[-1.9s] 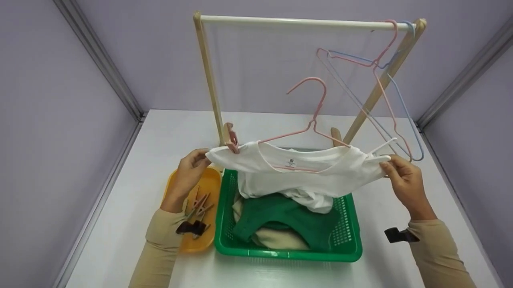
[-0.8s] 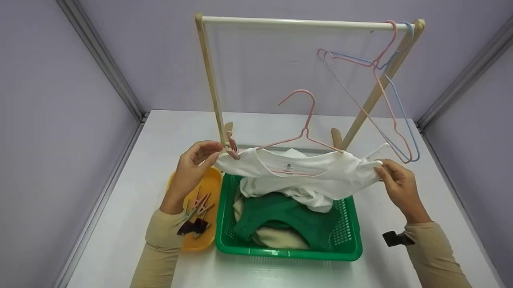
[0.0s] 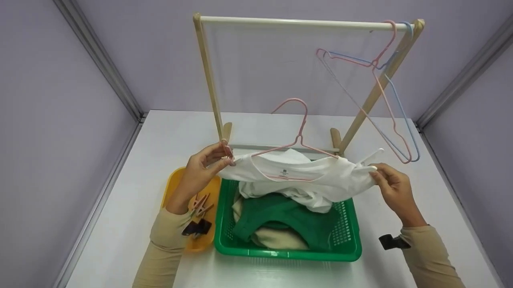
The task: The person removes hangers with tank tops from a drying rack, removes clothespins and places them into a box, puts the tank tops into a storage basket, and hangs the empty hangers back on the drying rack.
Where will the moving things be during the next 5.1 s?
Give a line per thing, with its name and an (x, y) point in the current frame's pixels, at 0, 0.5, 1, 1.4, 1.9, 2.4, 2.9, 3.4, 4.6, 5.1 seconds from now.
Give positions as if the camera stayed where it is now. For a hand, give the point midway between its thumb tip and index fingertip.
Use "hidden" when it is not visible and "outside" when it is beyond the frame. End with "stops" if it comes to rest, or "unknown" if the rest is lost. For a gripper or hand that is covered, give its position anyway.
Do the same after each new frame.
pink clothespin: (228, 151) (228, 154) (228, 158) (225, 156) (221, 154) (216, 153) (208, 150) (200, 148) (194, 161) (194, 169)
left hand: (229, 151) (231, 156) (232, 159) (228, 155) (224, 153) (218, 152) (212, 150) (205, 148) (201, 161) (201, 169)

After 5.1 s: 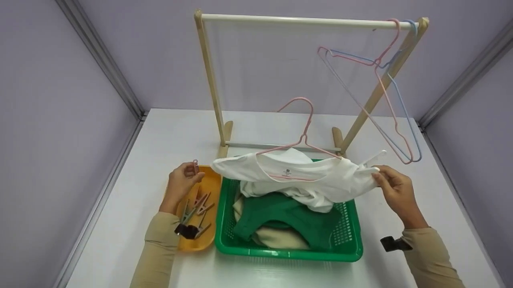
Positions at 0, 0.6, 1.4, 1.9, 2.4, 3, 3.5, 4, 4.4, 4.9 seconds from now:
pink clothespin: (196, 167) (193, 177) (193, 188) (194, 189) (193, 191) hidden hidden hidden hidden (188, 197)
left hand: (203, 168) (199, 178) (196, 185) (195, 187) (196, 181) (200, 171) (205, 160) (210, 154) (220, 152) (240, 156)

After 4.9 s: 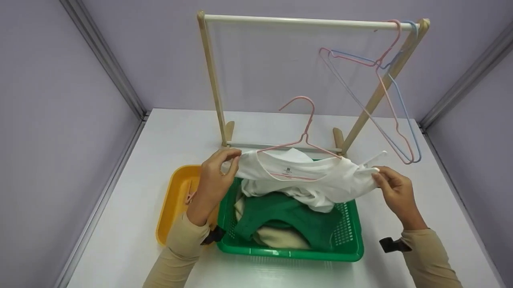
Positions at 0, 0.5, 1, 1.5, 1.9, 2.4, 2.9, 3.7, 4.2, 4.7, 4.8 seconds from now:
white tank top: (297, 184) (297, 185) (303, 184) (278, 171) (285, 181) (290, 182) stops
white clothespin: (371, 163) (371, 164) (371, 163) (371, 163) (370, 163) (370, 163) (375, 161) (376, 170) stops
left hand: (241, 154) (268, 160) (298, 167) (326, 172) (343, 171) (358, 166) (372, 164) (375, 171) stops

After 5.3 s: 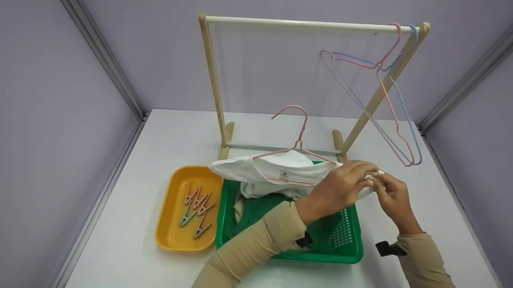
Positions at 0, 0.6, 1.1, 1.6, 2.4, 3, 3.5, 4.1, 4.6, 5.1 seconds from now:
white tank top: (290, 186) (290, 185) (289, 186) (285, 184) (311, 186) (298, 187) stops
pink wire hanger: (297, 150) (298, 150) (299, 150) (302, 148) (303, 148) (303, 147) stops
white clothespin: (373, 176) (365, 179) (356, 182) (335, 186) (300, 183) (279, 177) (265, 178) (249, 180) (240, 178) (226, 180)
left hand: (373, 175) (368, 179) (359, 181) (342, 184) (309, 180) (287, 175) (272, 177) (257, 177) (247, 176) (232, 177)

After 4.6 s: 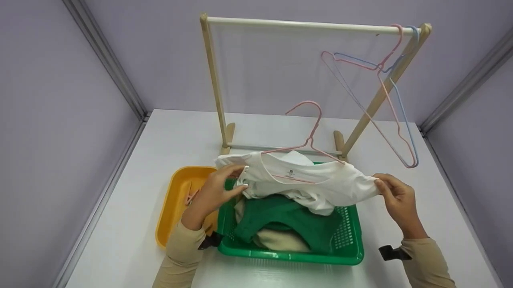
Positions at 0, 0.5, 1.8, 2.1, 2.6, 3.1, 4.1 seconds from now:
white clothespin: (241, 178) (227, 180) (210, 185) stops
left hand: (248, 176) (233, 178) (216, 182) (214, 182) (214, 184) (211, 186) (213, 167)

